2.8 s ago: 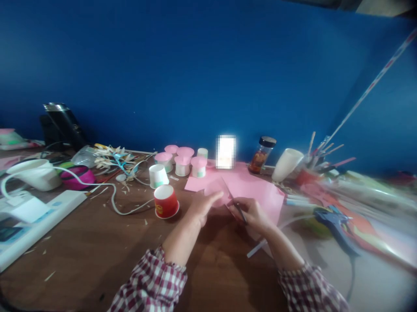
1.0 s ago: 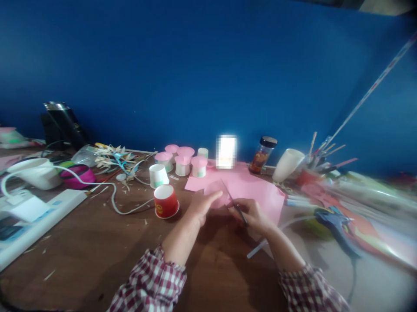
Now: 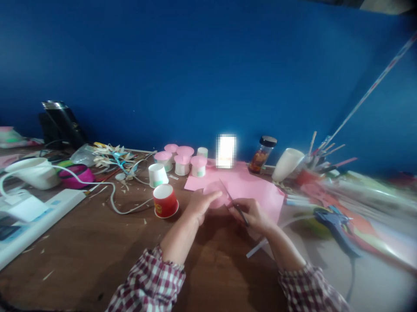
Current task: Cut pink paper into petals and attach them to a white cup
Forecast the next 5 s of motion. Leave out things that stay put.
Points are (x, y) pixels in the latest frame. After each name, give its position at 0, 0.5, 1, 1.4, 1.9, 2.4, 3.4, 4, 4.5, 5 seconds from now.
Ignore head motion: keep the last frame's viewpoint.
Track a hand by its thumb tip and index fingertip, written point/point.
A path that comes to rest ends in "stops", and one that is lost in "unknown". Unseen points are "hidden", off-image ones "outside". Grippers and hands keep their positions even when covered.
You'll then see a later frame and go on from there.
dark-handled scissors: (233, 202) (233, 203) (233, 203) (234, 202) (234, 203) (234, 202) (245, 195) (244, 195) stops
small round pink paper piece: (217, 194) (217, 195) (217, 195) (217, 194) (216, 195) (216, 194) (229, 194) (228, 194) (227, 195) (217, 188)
left hand: (223, 191)/(218, 189) (222, 192)/(215, 188) (223, 191)/(217, 188) (223, 192)/(217, 188) (223, 192)/(218, 189) (222, 191)/(216, 188) (233, 193)/(230, 197) (237, 196)/(234, 198) (235, 198)/(233, 199) (224, 189)/(222, 194)
right hand: (229, 209)/(228, 209) (229, 210)/(228, 210) (230, 209)/(228, 211) (229, 210)/(228, 211) (230, 209)/(229, 211) (230, 208)/(230, 211) (235, 197)/(238, 186) (235, 197)/(238, 186) (233, 197)/(237, 186) (234, 194)/(232, 192)

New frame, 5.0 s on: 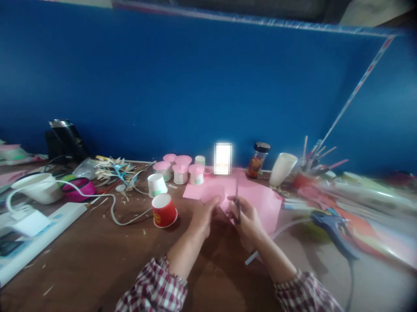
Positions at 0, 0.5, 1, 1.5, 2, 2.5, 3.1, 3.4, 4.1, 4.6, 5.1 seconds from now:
dark-handled scissors: (237, 201) (228, 206) stops
right hand: (230, 200)/(228, 198) (221, 212)/(218, 208) (221, 213)/(218, 208) (222, 212)/(217, 207) (221, 211)/(218, 209) stops

